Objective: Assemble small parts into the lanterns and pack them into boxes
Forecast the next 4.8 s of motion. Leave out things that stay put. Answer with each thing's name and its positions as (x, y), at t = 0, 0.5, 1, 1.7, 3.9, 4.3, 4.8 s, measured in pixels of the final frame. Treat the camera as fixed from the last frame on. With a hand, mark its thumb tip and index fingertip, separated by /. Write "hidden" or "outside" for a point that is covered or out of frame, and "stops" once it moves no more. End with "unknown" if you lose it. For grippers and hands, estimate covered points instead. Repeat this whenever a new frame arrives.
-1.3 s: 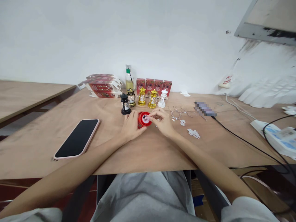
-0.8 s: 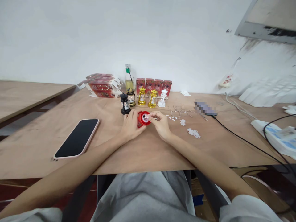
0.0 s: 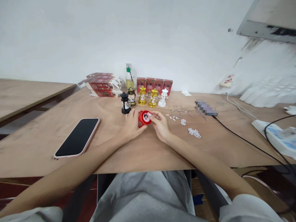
red lantern: (145, 118) (145, 118) (145, 120) (147, 119) (169, 129) (158, 119) (158, 119)
left hand: (144, 124)/(144, 112) (145, 124)/(143, 112) (146, 124)/(144, 111) (148, 124)/(145, 111) (175, 136)/(170, 123) (166, 124)/(159, 118) (165, 124)/(158, 115)
right hand: (149, 114)/(151, 114) (147, 117)/(149, 114) (147, 117)/(149, 115) (149, 116)/(147, 116) (60, 177)/(68, 175) (162, 134)/(163, 137) (176, 121)/(180, 121)

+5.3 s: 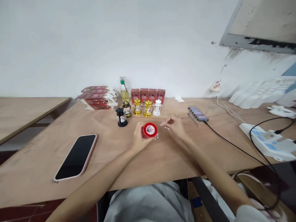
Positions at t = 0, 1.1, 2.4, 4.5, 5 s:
white battery cover: (161, 125) (150, 128) (152, 130) hidden hidden
left hand: (157, 135)/(148, 127) (153, 130)/(151, 126) (155, 132)/(152, 128) unknown
right hand: (160, 123)/(165, 125) (151, 130)/(150, 128) (153, 131)/(151, 129) (157, 125)/(155, 124) (158, 124)/(156, 124)

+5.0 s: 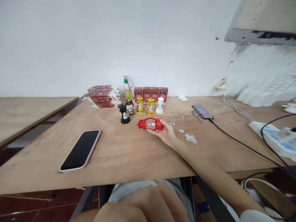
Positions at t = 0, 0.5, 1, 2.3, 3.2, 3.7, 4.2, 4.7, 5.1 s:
red lantern: (150, 125) (159, 120) (150, 128) (149, 128) (145, 126) (145, 127) (141, 121) stops
white battery cover: hidden hidden (152, 128) (153, 131) hidden hidden (148, 123) stops
right hand: (160, 120)/(158, 120) (159, 120)/(157, 119) (150, 133)/(151, 123) (148, 135)/(149, 125) (149, 136)/(147, 131) (151, 137)/(147, 133) (168, 115)/(167, 116) (168, 123)/(169, 119) (167, 125)/(169, 120)

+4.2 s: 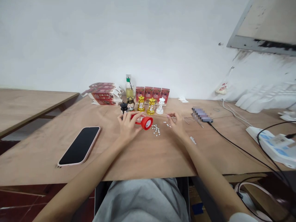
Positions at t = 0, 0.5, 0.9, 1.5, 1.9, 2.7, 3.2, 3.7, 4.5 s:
right hand: (168, 115)/(168, 116) (168, 124)/(169, 120) (167, 126)/(169, 121) (171, 122)/(171, 120) (173, 123)/(173, 120) (178, 123)/(174, 122) stops

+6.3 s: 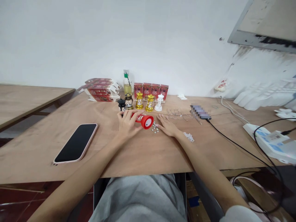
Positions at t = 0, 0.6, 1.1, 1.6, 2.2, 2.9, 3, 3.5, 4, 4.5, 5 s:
small white plastic tab: hidden hidden hidden hidden hidden (164, 135) (164, 134) (163, 127) (154, 114) (152, 120) (153, 119)
right hand: (155, 125)/(156, 117) (163, 134)/(155, 126) (169, 135)/(164, 125) (170, 135)/(164, 126) (161, 139)/(154, 135) (164, 134)/(166, 133) (163, 133)/(166, 133) (163, 127)/(165, 130) (154, 114)/(154, 113) (154, 119)/(152, 122) (157, 118)/(152, 120)

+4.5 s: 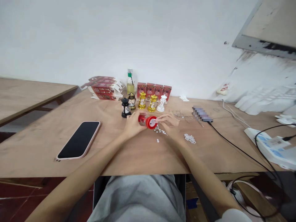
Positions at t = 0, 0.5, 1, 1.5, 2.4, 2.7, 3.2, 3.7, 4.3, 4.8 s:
red lantern: (147, 121) (148, 121) (148, 121) (148, 121) (148, 123) (147, 119) (144, 117) (141, 114) (138, 114) (138, 114)
white battery cover: (153, 122) (154, 121) (155, 121) (155, 122) (156, 124) (153, 118) (146, 115) (143, 113) (131, 111) hidden
left hand: (149, 125)/(147, 114) (150, 127)/(149, 116) (150, 127)/(150, 117) (148, 127)/(150, 117) (149, 128)/(150, 118) (148, 124)/(147, 113) (146, 121)/(145, 111) (145, 119)/(142, 107) (141, 112)/(131, 108) (140, 113)/(136, 110)
right hand: (158, 119)/(156, 122) (161, 119)/(156, 121) (162, 119)/(156, 120) (156, 121)/(156, 121) (154, 123)/(160, 121) (165, 112)/(166, 115) (176, 119)/(175, 116) (170, 119)/(173, 121) (184, 118)/(187, 116) (191, 118)/(190, 117)

